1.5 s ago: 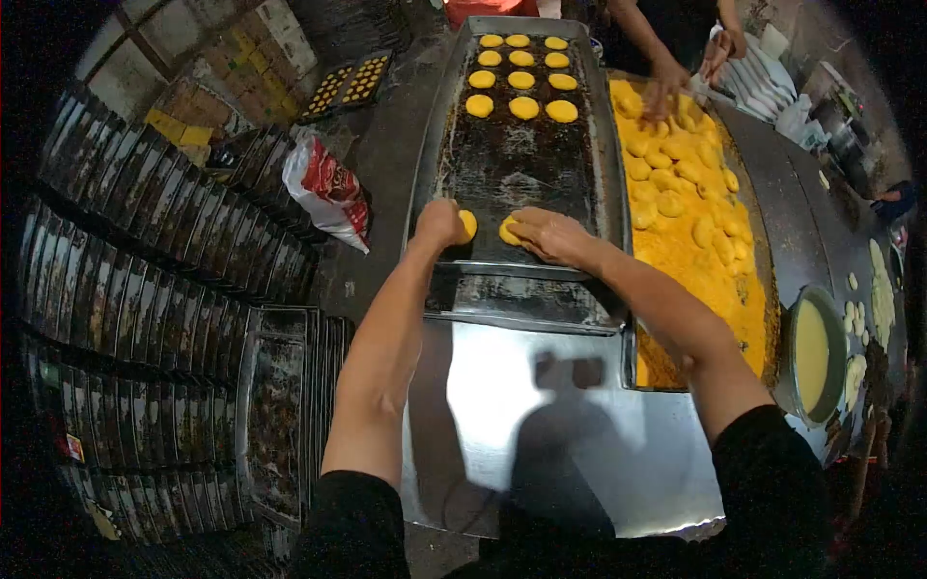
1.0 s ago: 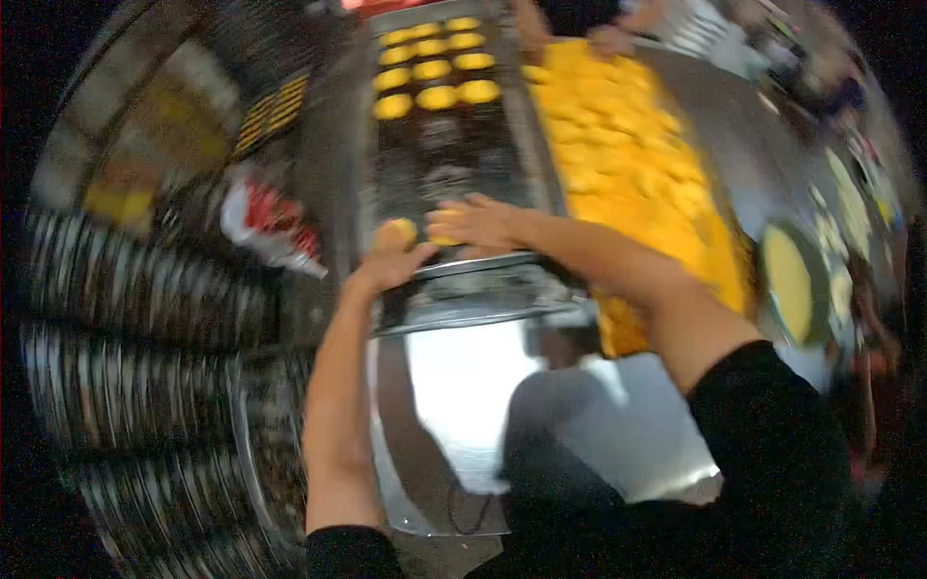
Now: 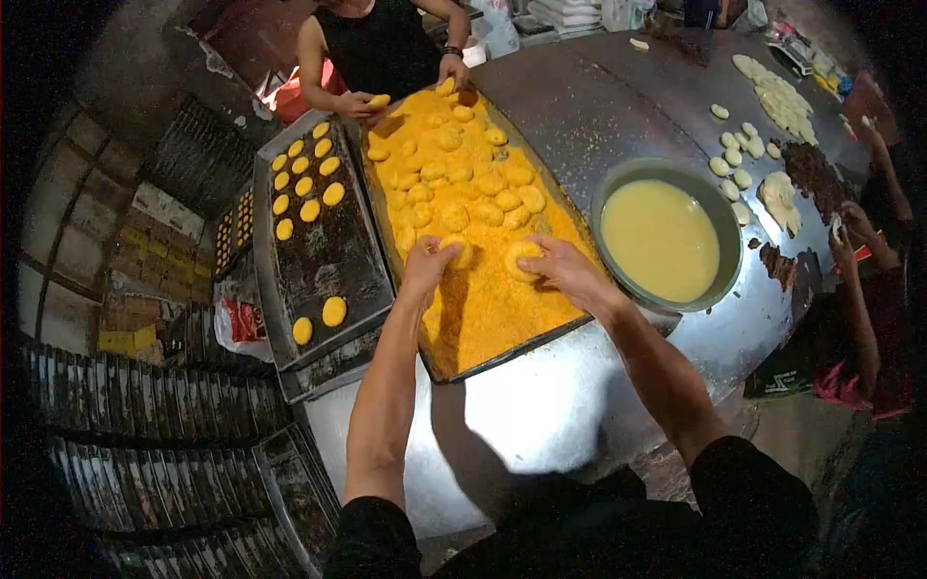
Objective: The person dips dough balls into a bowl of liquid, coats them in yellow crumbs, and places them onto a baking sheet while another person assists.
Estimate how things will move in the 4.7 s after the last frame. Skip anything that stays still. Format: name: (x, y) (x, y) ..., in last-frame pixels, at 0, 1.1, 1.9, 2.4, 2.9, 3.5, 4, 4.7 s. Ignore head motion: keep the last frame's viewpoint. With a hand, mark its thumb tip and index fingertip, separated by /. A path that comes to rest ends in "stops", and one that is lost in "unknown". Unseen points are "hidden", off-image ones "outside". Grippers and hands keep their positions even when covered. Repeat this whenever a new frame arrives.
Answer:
crumb-coated dough ball: (455, 252) (416, 281) (363, 286) stops
crumb-coated dough ball: (524, 259) (490, 260) (314, 272) (323, 266) (323, 266) (323, 266) (323, 266) (305, 255)
crumb-coated dough ball: hidden hidden hidden (308, 245) (308, 245) (281, 263) (236, 304) (236, 304)
left hand: (461, 252)/(449, 247) (402, 280)/(395, 274) (376, 294)/(367, 279) (373, 293)/(360, 277) (327, 299)/(316, 287) (305, 330)/(296, 326) stops
right hand: (520, 262)/(518, 249) (482, 268)/(484, 240) (307, 268)/(309, 256) (323, 236)/(320, 223) (333, 262)/(337, 232) (300, 254)/(304, 248) (346, 246)/(342, 237) (305, 272)/(321, 265)

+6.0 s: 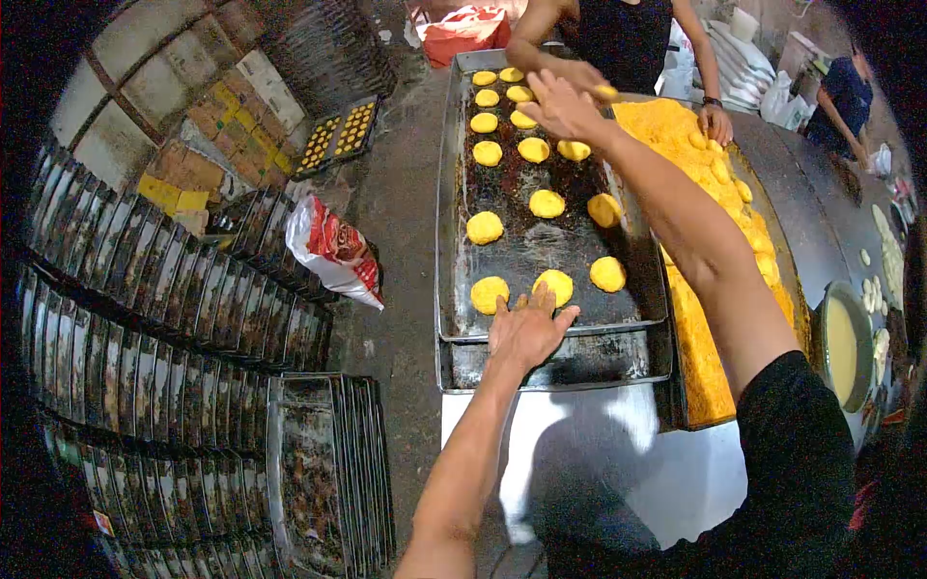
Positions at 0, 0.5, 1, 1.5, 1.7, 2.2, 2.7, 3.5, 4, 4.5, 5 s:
crumb-coated dough ball: (553, 287) (561, 288) (569, 290) (647, 281) (647, 281) (647, 281) hidden hidden hidden hidden hidden
crumb-coated dough ball: (484, 227) (474, 217) (494, 209) (494, 209) (494, 209) hidden hidden hidden hidden hidden hidden
crumb-coated dough ball: hidden hidden hidden hidden (685, 308) (712, 323) (741, 340) (478, 336) stops
crumb-coated dough ball: hidden hidden hidden hidden hidden (775, 336) (779, 348) (542, 341) (551, 335) stops
crumb-coated dough ball: hidden hidden hidden hidden hidden hidden hidden hidden hidden (667, 240) (753, 310)
left hand: (572, 311)/(548, 296) (570, 314)/(547, 299) (577, 314)/(553, 292) (743, 320)/(729, 285) (736, 339)/(725, 322) (685, 318)/(683, 289) (751, 339)/(730, 315) (512, 362)/(485, 333) (583, 313)/(565, 291) (682, 251)/(674, 242) (775, 304)/(766, 295)
right hand: (522, 110)/(531, 82) (473, 237)/(467, 202) (533, 237)/(534, 208) (751, 348)/(760, 314) (747, 349)/(748, 326) (797, 339)/(785, 323) (791, 350)/(794, 328) (550, 362)/(537, 330) (724, 259)/(731, 244) (802, 333)/(794, 315) (799, 333)/(791, 321)

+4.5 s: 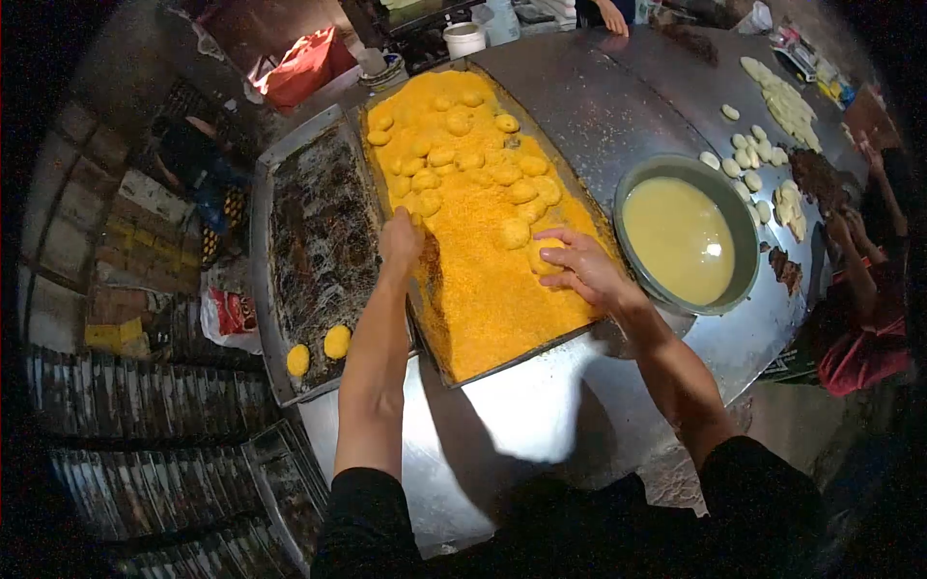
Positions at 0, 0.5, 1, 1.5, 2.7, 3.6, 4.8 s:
crumb-coated dough ball: (411, 220) (481, 254) (386, 316) (384, 320) stops
crumb-coated dough ball: (547, 256) (550, 259) (360, 272) stops
crumb-coated dough ball: hidden hidden hidden hidden (520, 223) (291, 308) (289, 313)
crumb-coated dough ball: hidden hidden hidden hidden (571, 248) (322, 287) (329, 289)
left hand: (411, 229)/(405, 223) (472, 247)/(476, 238) (376, 316)/(366, 309) (394, 337)/(379, 313) (504, 213)/(510, 213) (290, 306)/(275, 296) (428, 206)/(423, 185)
right hand: (546, 254)/(537, 238) (544, 256)/(542, 243) (346, 274)/(347, 261) (346, 293)/(353, 274) (572, 242)/(569, 227) (316, 305)/(314, 283) (537, 236)/(541, 214)

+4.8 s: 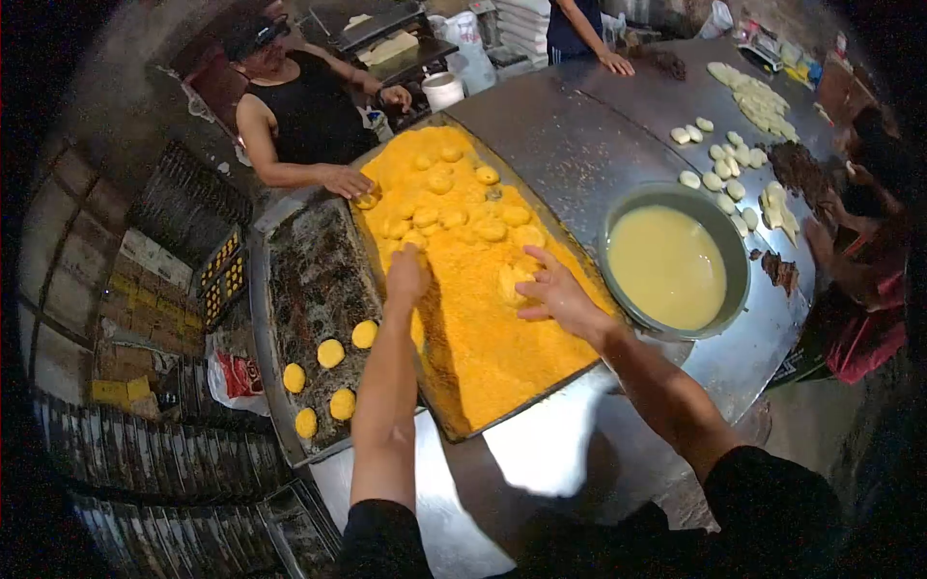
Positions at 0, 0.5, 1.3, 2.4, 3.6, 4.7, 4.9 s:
crumb-coated dough ball: (397, 256) (484, 270) (419, 406) (317, 305) stops
crumb-coated dough ball: (516, 284) (536, 271) (432, 330) (349, 281) stops
crumb-coated dough ball: hidden hidden hidden hidden (457, 234) (284, 342) (281, 347)
crumb-coated dough ball: hidden hidden hidden hidden (508, 260) (384, 315) (303, 312)
left hand: (418, 267)/(411, 247) (481, 266)/(472, 247) (412, 407)/(409, 388) (325, 307)/(314, 298) (450, 227)/(451, 232) (280, 340)/(273, 338) (299, 351)/(283, 339)
right hand: (523, 288)/(525, 265) (553, 242)/(525, 250) (421, 337)/(418, 315) (435, 389)/(425, 366) (525, 241)/(504, 236) (365, 323)/(361, 306) (291, 317)/(287, 299)

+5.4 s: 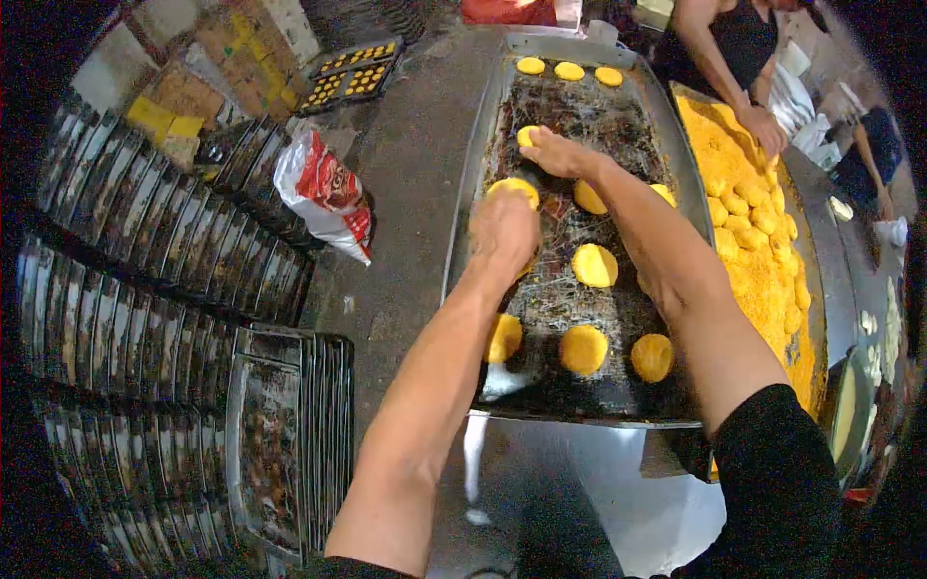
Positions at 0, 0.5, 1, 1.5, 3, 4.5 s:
left hand: (540, 218)/(517, 203) (495, 192)/(486, 160) (357, 449)/(355, 434) (368, 496)/(369, 481) (779, 259)/(761, 244) (774, 347)/(765, 295)
right hand: (518, 156)/(525, 146) (541, 153)/(548, 148) (502, 178)/(513, 151) (704, 333)/(711, 291) (790, 266)/(775, 262) (781, 331)/(777, 309)

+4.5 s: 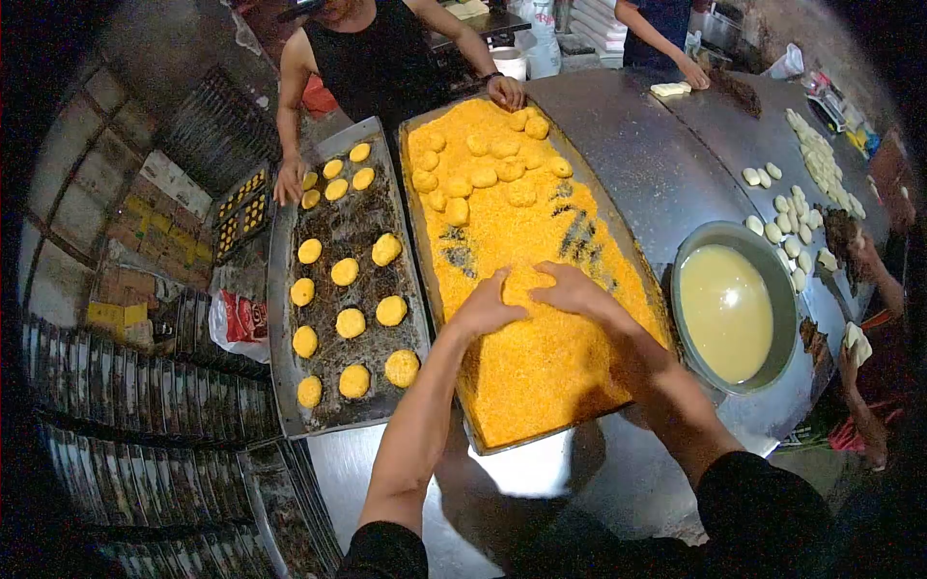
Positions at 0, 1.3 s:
left hand: (527, 308)/(506, 263) (544, 372)/(521, 326)
right hand: (532, 288)/(538, 264) (496, 189)/(509, 167)

